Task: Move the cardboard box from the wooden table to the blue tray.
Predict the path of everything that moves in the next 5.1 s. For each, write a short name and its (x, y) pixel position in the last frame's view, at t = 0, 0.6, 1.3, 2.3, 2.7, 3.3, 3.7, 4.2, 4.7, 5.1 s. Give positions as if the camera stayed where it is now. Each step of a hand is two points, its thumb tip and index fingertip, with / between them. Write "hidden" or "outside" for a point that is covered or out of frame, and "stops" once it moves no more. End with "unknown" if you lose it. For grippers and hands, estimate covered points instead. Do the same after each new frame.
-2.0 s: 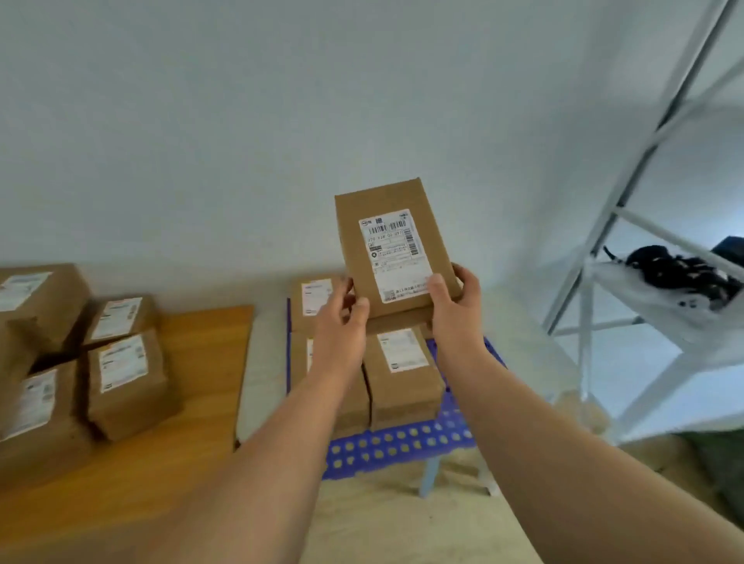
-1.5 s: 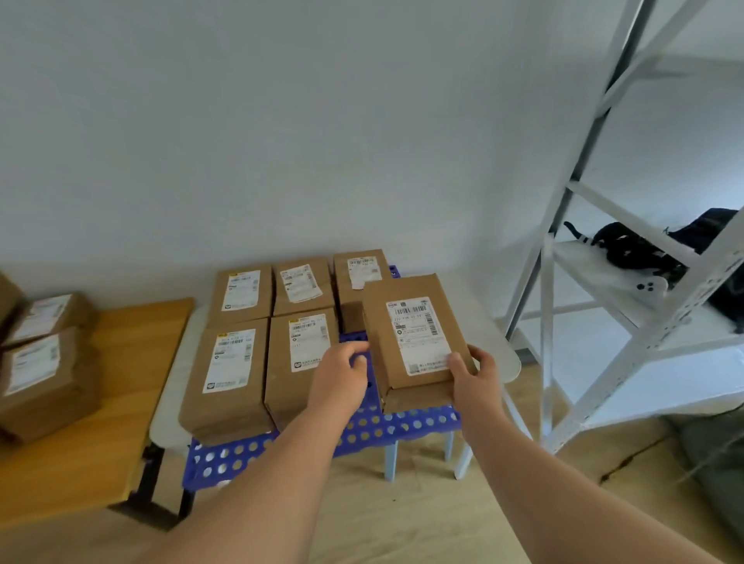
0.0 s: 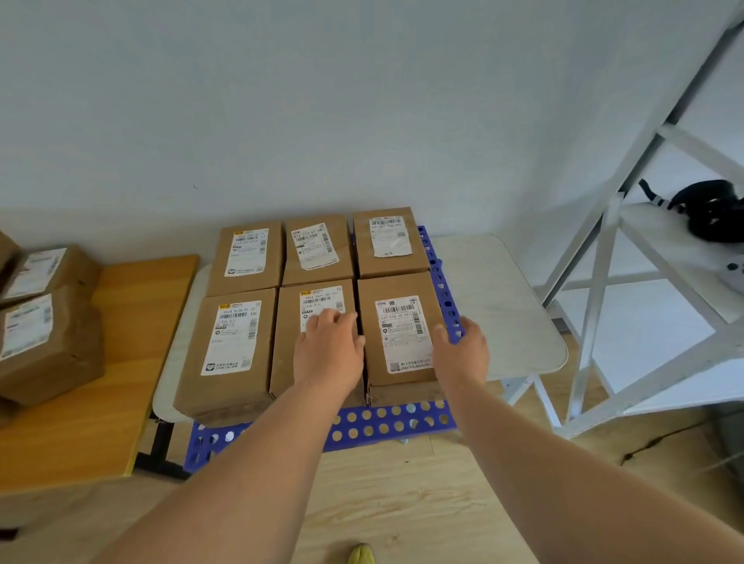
cardboard box with black-and-white label: (401, 335) (406, 340) (406, 340) (412, 344) (433, 325) stops
left hand: (362, 330)/(355, 304) (357, 273)/(344, 249) (354, 276)/(345, 257) (376, 290)/(363, 262) (360, 275)/(344, 250) (61, 305)/(56, 296) outside outside outside outside
right hand: (438, 325)/(460, 316) (387, 261)/(420, 244) (401, 266)/(416, 243) (410, 274)/(428, 258) (393, 262)/(410, 239) (85, 308)/(94, 303) outside outside outside outside

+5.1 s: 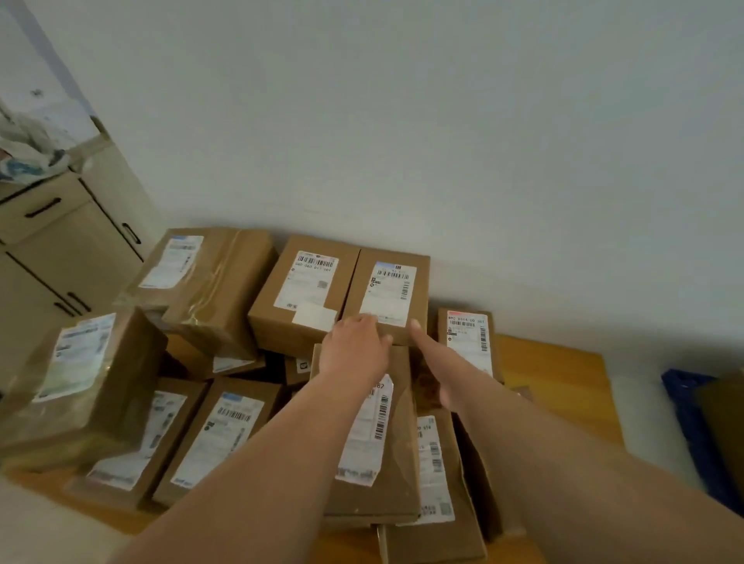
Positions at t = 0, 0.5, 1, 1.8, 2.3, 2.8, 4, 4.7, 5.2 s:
cardboard box with blue-marked label: (389, 297) (395, 288) (539, 268) outside outside outside outside outside outside
left hand: (387, 330)/(376, 315) (385, 328)/(364, 290) (526, 308)/(507, 289) outside outside outside outside outside (352, 543)/(310, 485)
right hand: (408, 323)/(417, 348) (409, 316)/(414, 339) (620, 339)/(597, 341) outside outside outside outside outside (475, 528)/(466, 459)

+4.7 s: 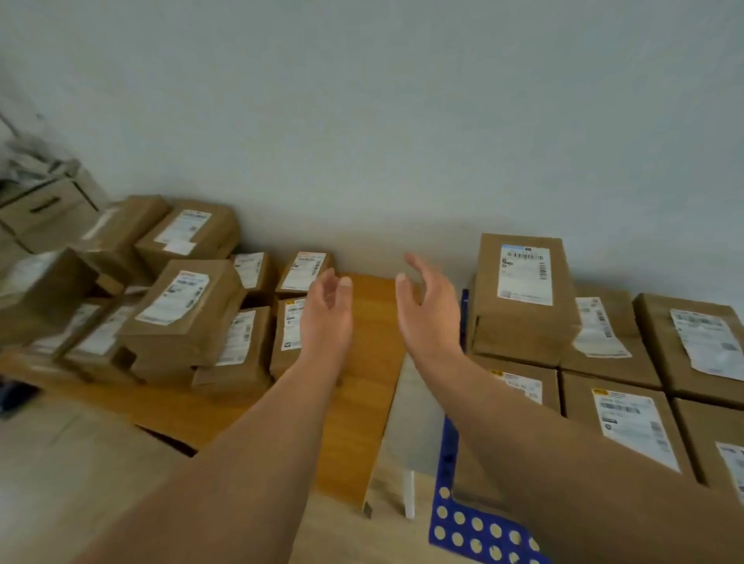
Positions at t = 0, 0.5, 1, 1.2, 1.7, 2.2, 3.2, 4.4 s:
cardboard box with red-marked label: (183, 310) (183, 310) (180, 308) (190, 307) (222, 251) (465, 254) (648, 288) (630, 302)
left hand: (343, 275)/(330, 263) (82, 290)/(83, 280) (117, 295)/(112, 290) (148, 304)/(153, 306) (179, 247)/(195, 242) (401, 251)/(409, 235) (568, 291)/(553, 272) (598, 328)/(564, 280)
right hand: (402, 270)/(407, 248) (149, 291)/(166, 272) (195, 274)/(224, 268) (194, 292)/(226, 290) (232, 260)/(267, 245) (464, 321)/(554, 317) (706, 315)/(722, 311) (683, 315)/(703, 316)

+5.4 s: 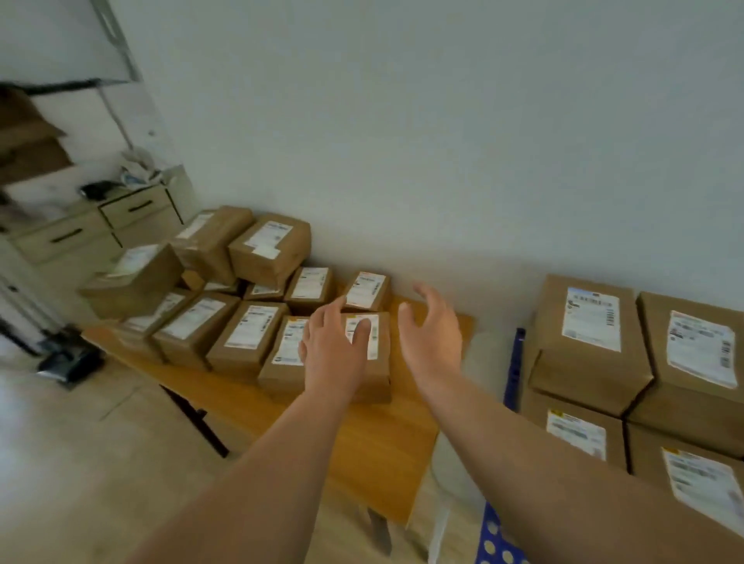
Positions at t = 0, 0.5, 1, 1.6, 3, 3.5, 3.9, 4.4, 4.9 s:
cardboard box with extra white sticker: (270, 247) (270, 247) (270, 247) (273, 244) outside outside outside outside outside
left hand: (364, 314)/(339, 292) (200, 273)/(183, 259) (214, 250)/(197, 239) (237, 238)/(226, 235) outside outside outside outside outside
right hand: (406, 299)/(416, 277) (246, 264)/(283, 263) (244, 248)/(270, 262) (270, 245)/(284, 247) outside outside outside outside outside

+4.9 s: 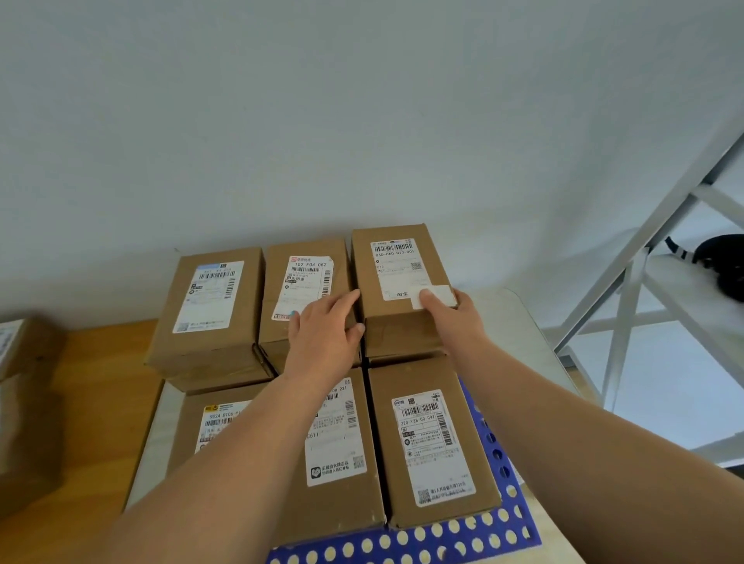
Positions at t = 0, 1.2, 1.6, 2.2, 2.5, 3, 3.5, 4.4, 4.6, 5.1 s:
left hand: (359, 318)/(354, 284) (372, 313)/(369, 291) (344, 321)/(338, 289) outside outside outside outside outside outside outside
right hand: (425, 291)/(444, 289) (461, 287)/(452, 281) (395, 280)/(387, 258) outside outside outside outside outside outside outside

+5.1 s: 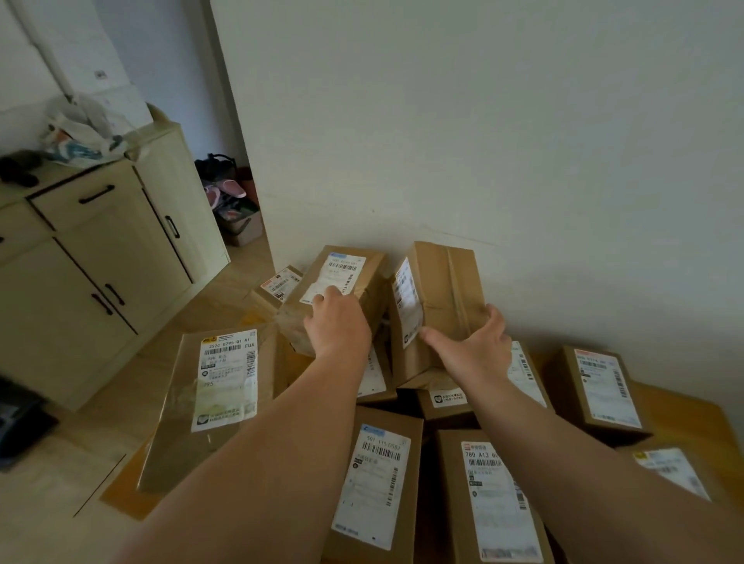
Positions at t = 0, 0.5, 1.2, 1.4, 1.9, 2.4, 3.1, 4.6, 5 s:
taped cardboard box with yellow-marked label: (439, 308) (514, 340) (522, 351) (531, 353) (651, 417) (651, 437) stops
worn cardboard box with blue-marked label: (335, 291) (394, 330) (436, 338) (440, 347) (557, 369) (742, 385) outside outside outside
left hand: (350, 311)/(349, 302) (427, 320)/(413, 302) (403, 341)/(391, 322) (406, 351)/(392, 331) (527, 396)/(506, 362) outside/(710, 369) unknown
right hand: (422, 327)/(490, 302) (509, 342)/(583, 345) (491, 370)/(564, 341) (512, 383)/(580, 344) (731, 443)/(725, 440) outside outside outside outside

